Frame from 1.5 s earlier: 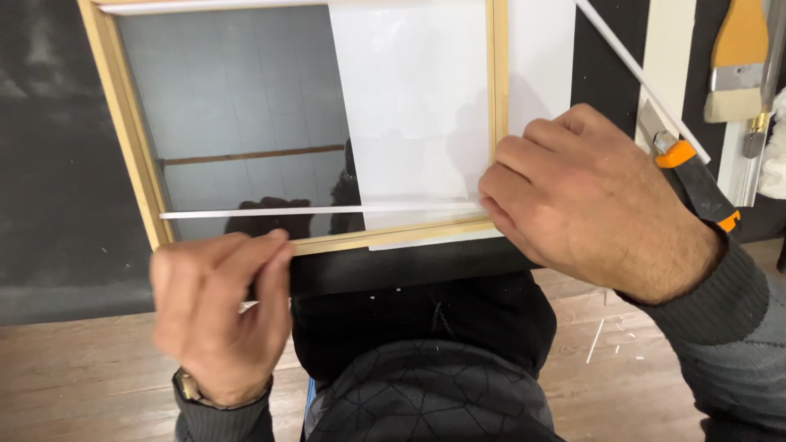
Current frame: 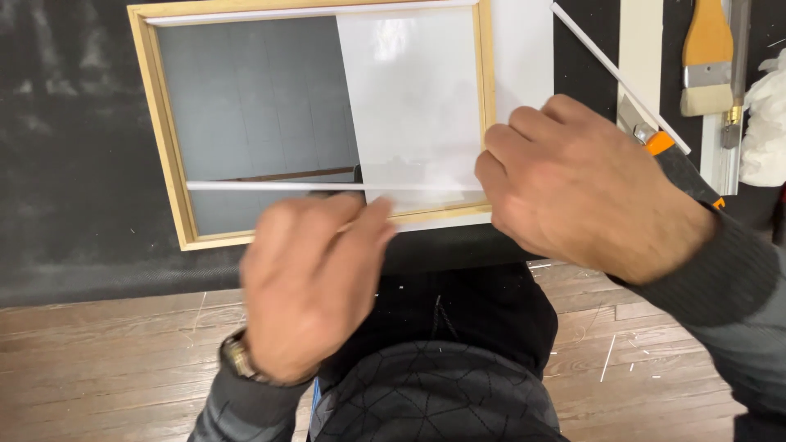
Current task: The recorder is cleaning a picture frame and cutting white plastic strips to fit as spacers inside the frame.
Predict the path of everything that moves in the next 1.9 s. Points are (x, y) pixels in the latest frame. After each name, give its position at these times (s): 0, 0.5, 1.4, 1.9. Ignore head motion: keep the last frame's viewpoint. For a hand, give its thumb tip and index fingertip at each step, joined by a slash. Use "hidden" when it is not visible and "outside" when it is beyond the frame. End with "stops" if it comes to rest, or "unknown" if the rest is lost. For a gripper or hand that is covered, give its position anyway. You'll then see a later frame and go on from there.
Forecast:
long white plastic strip: (348, 187) (406, 234) (446, 347) (370, 396)
left hand: (386, 222)/(377, 196) (486, 256)/(516, 207) outside (459, 382)/(473, 356)
right hand: (506, 191)/(522, 173) (551, 259)/(583, 222) (587, 349)/(572, 350) (740, 229)/(751, 217)

